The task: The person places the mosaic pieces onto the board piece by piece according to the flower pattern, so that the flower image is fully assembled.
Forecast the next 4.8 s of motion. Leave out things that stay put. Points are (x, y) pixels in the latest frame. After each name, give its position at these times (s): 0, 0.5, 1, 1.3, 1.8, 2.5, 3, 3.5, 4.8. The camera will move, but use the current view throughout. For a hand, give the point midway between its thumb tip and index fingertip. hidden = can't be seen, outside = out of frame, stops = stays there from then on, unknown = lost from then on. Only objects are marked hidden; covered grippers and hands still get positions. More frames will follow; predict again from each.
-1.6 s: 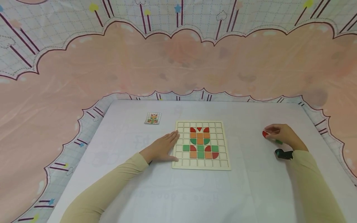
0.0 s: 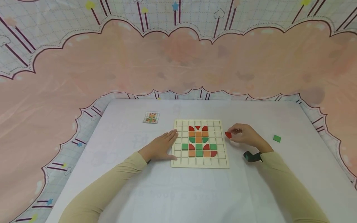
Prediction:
red quarter-circle mosaic piece: (228, 135) (203, 145) (188, 151) (185, 153) stops
right hand: (225, 136) (200, 146) (184, 153) (181, 154) (181, 154) (182, 153) (196, 148) (221, 137) (274, 136)

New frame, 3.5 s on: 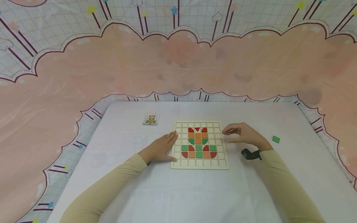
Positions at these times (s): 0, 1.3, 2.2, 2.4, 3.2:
green square mosaic piece: (276, 139) (276, 137) (272, 138) (264, 137) (217, 147)
right hand: (221, 137) (272, 137) (269, 140) (261, 139) (213, 148)

